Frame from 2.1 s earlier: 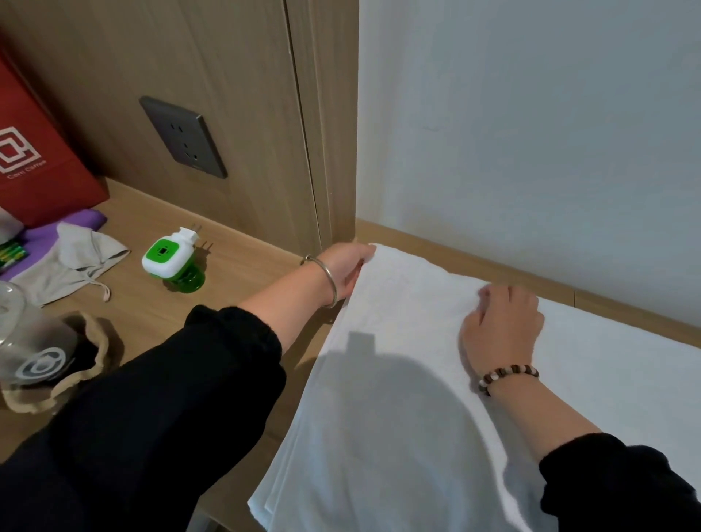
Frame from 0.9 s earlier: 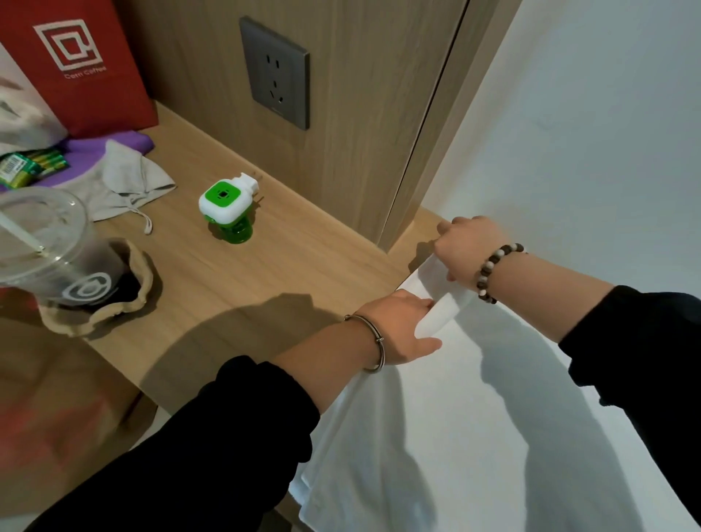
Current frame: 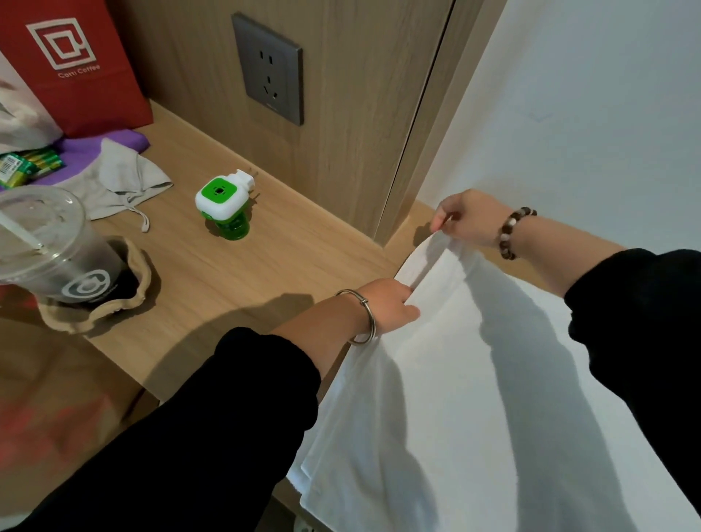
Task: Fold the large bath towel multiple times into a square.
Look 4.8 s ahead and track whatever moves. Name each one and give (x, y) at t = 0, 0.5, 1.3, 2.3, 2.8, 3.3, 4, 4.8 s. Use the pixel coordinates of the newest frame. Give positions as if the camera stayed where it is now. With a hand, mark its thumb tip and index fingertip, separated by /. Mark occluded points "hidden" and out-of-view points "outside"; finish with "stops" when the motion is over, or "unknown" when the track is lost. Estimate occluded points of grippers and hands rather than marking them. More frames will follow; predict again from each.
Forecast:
white bath towel: (515, 411) (510, 424) (492, 455) outside outside outside outside (609, 470)
left hand: (414, 305)/(404, 315) (410, 309)/(409, 314) (358, 336)/(345, 360) (416, 400)/(437, 349) (421, 389)/(424, 338) (384, 376)/(355, 325) (478, 325)/(479, 306) outside
right hand: (451, 224)/(434, 233) (428, 251)/(425, 254) (429, 237)/(446, 232) (485, 426)/(494, 381) (542, 463)/(568, 425) (551, 487)/(577, 445) (461, 424)/(473, 386) outside

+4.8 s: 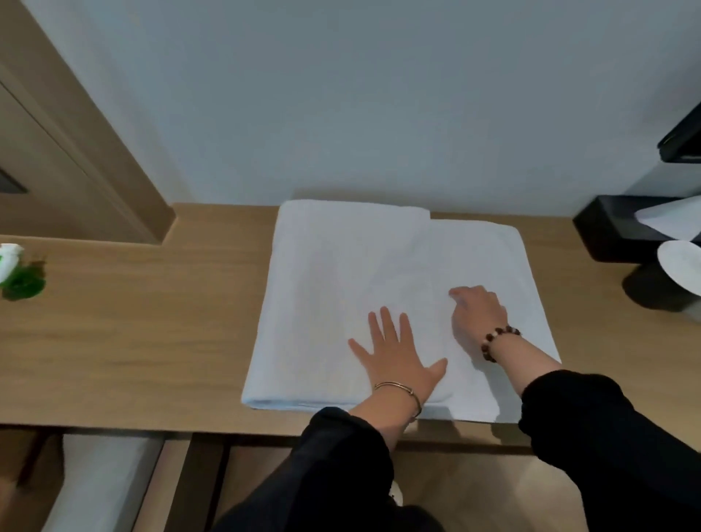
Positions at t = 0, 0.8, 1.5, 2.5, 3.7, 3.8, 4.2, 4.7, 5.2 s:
white bath towel: (400, 307) (388, 326) (395, 334) (395, 320) (380, 285) (382, 285) (380, 291) (383, 286) (379, 291)
left hand: (439, 357)/(400, 311) (406, 371)/(387, 326) (363, 360)/(392, 325) (323, 367)/(358, 330) (308, 312)/(342, 270) (305, 316)/(342, 273) (319, 379)/(353, 339) (298, 320)/(338, 287) (315, 392)/(359, 359)
right hand: (463, 306)/(452, 293) (449, 337)/(442, 326) (452, 376)/(446, 357) (498, 343)/(472, 326) (488, 316)/(454, 284) (499, 313)/(463, 285) (482, 375)/(440, 340) (503, 313)/(468, 282) (495, 380)/(454, 353)

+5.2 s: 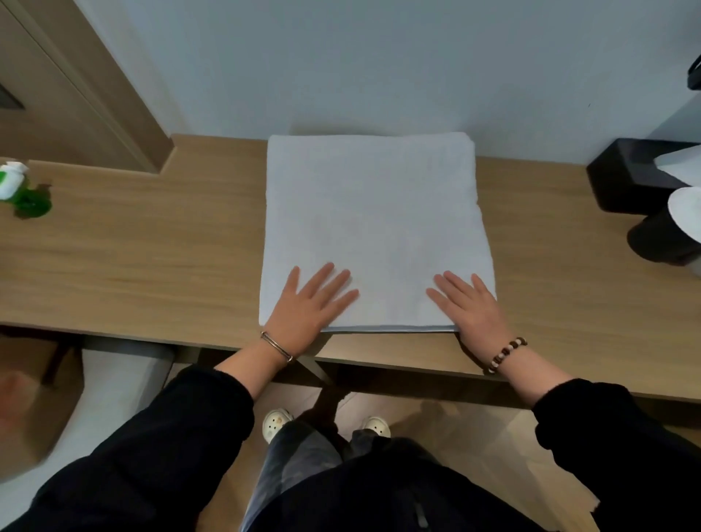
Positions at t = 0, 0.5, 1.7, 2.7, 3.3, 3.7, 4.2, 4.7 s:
white bath towel: (375, 234) (373, 234) (371, 236) (329, 237) (330, 235) (329, 236) (378, 264) (450, 270)
left hand: (299, 317)/(344, 289) (306, 322)/(347, 294) (370, 279)/(369, 247) (370, 269)/(354, 236) (369, 271)/(355, 239) (373, 268)/(356, 236) (357, 244)/(359, 217) (403, 261)/(393, 271)
right hand: (476, 318)/(438, 290) (477, 326)/(446, 297) (440, 271)/(441, 248) (466, 232)/(454, 233) (494, 220)/(480, 226) (463, 227)/(469, 231) (411, 259)/(427, 231) (461, 232)/(464, 195)

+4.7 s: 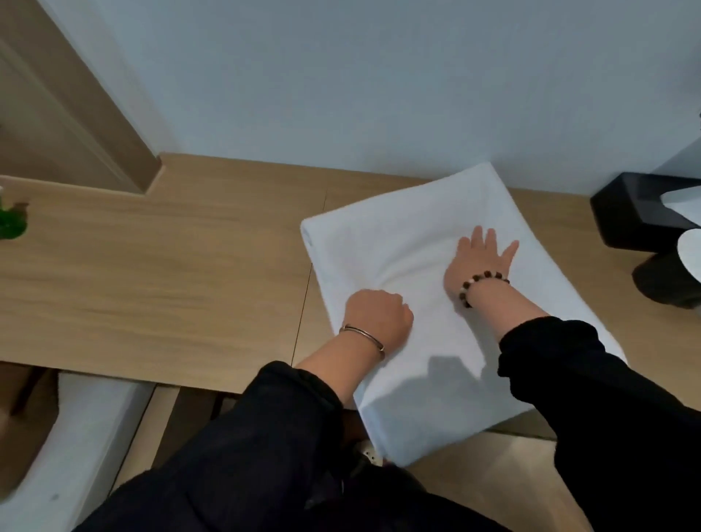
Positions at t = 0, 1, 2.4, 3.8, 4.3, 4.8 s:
white bath towel: (449, 309) (462, 301) (430, 305) (418, 288) (407, 286) (406, 288)
left hand: (399, 301)/(389, 309) (294, 223)/(303, 241) (371, 248)/(372, 220) (295, 333)/(291, 345) (287, 336)/(285, 350) (290, 336)/(287, 321)
right hand: (461, 267)/(464, 228) (409, 270)/(416, 240) (438, 265)/(447, 237) (481, 324)/(500, 303) (530, 316)/(530, 340) (515, 323)/(526, 308)

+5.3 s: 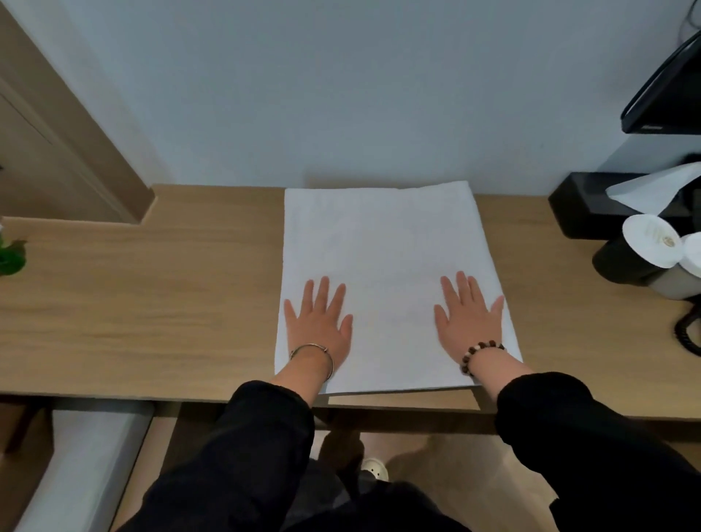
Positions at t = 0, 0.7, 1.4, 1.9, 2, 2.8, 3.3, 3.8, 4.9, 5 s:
white bath towel: (389, 287) (389, 287) (377, 288) (373, 242) (370, 220) (387, 268) (384, 274) (378, 273) (300, 275) (300, 275)
left hand: (346, 312)/(338, 281) (341, 224)/(342, 197) (318, 222)/(323, 203) (300, 168)/(303, 155) (291, 149)/(297, 136) (282, 292)/(297, 290) (332, 299)/(321, 269) (352, 258)/(341, 227) (338, 270)/(331, 238) (336, 270)/(329, 239)
right hand: (439, 304)/(446, 275) (376, 219)/(380, 195) (421, 227)/(410, 206) (423, 168)/(422, 161) (428, 145)/(428, 138) (469, 298)/(458, 279) (429, 283)/(440, 284) (399, 257)/(397, 229) (406, 307)/(396, 282) (410, 296)/(399, 282)

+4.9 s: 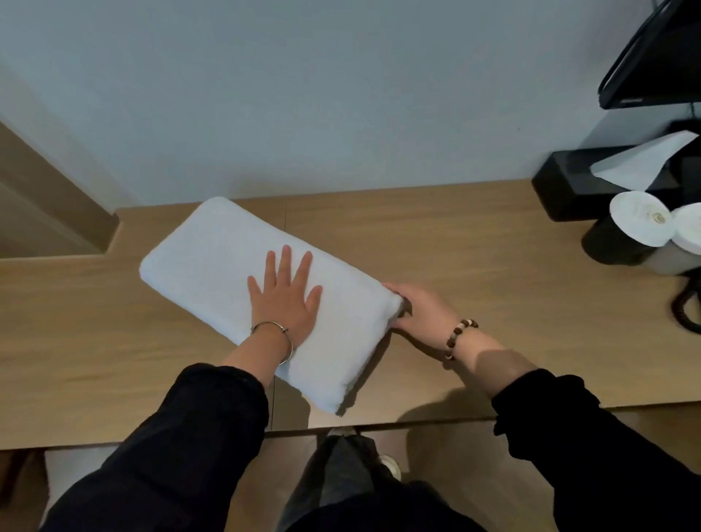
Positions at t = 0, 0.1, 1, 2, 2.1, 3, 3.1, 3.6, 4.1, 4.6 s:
white bath towel: (274, 296) (274, 296) (274, 293) (353, 303) (365, 302) (425, 291) (425, 291) (423, 290) (384, 303) (363, 308)
left hand: (314, 285)/(304, 251) (313, 285)/(303, 252) (315, 285)/(303, 251) (294, 281)/(273, 254) (304, 283)/(279, 257) (292, 318)/(297, 288) (290, 315)/(298, 292) (273, 285)/(285, 287) (276, 295)/(253, 285) (322, 310)/(310, 275)
right hand: (391, 316)/(377, 290) (393, 304)/(381, 290) (363, 301)/(371, 298) (381, 271)/(384, 240) (395, 264)/(396, 234) (363, 279)/(361, 251) (364, 280)/(362, 252) (364, 275)/(367, 247) (338, 297)/(335, 263) (408, 299)/(410, 263)

